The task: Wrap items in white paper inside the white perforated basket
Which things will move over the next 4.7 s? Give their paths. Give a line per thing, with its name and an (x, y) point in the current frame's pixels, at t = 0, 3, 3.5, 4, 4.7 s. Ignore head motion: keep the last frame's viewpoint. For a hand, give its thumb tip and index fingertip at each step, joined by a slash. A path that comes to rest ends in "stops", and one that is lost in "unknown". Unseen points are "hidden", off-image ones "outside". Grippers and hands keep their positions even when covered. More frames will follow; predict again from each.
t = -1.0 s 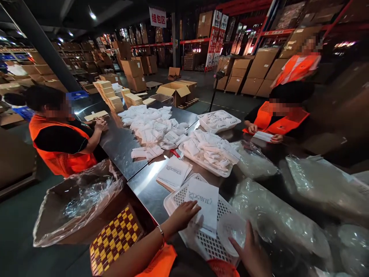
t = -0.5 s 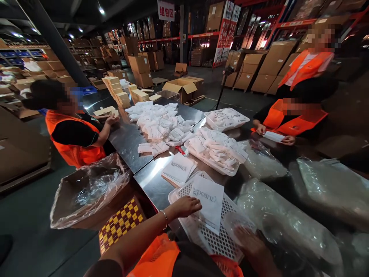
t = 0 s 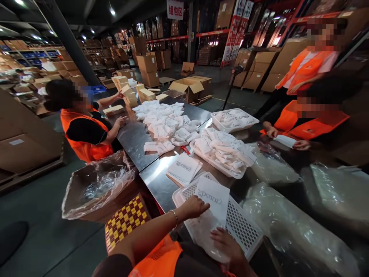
white printed paper sleeve: (212, 200) (206, 203) (206, 203) (205, 203) (211, 212)
clear plastic bag: hidden (186, 228) (202, 252) outside hidden

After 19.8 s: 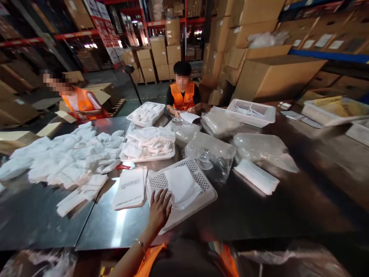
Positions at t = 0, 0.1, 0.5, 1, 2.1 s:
left hand: (167, 202)/(171, 193) (168, 189)/(172, 181) (188, 180)/(192, 171) (177, 203)/(185, 188) (169, 186)/(175, 194)

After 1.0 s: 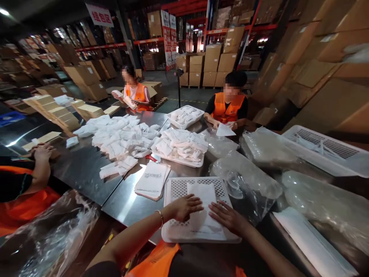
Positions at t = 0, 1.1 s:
white printed paper sleeve: (202, 206) (204, 199)
left hand: (191, 219)/(203, 207) (189, 197)/(191, 207)
right hand: (221, 217)/(209, 215) (220, 199)/(219, 206)

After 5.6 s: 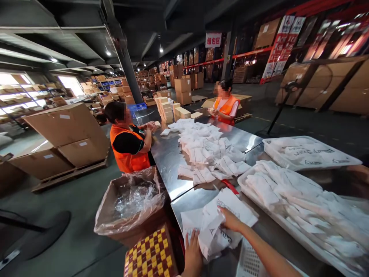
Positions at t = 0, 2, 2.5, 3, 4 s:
stack of printed white paper sleeves: (228, 218) (224, 217) (234, 226) (247, 239) (251, 239)
white paper sheet: (195, 225) (187, 227) (197, 204) (217, 220) hidden
left hand: (200, 247)/(204, 234) (181, 220)/(184, 220) (201, 203)/(201, 201) (224, 231)/(223, 222) unknown

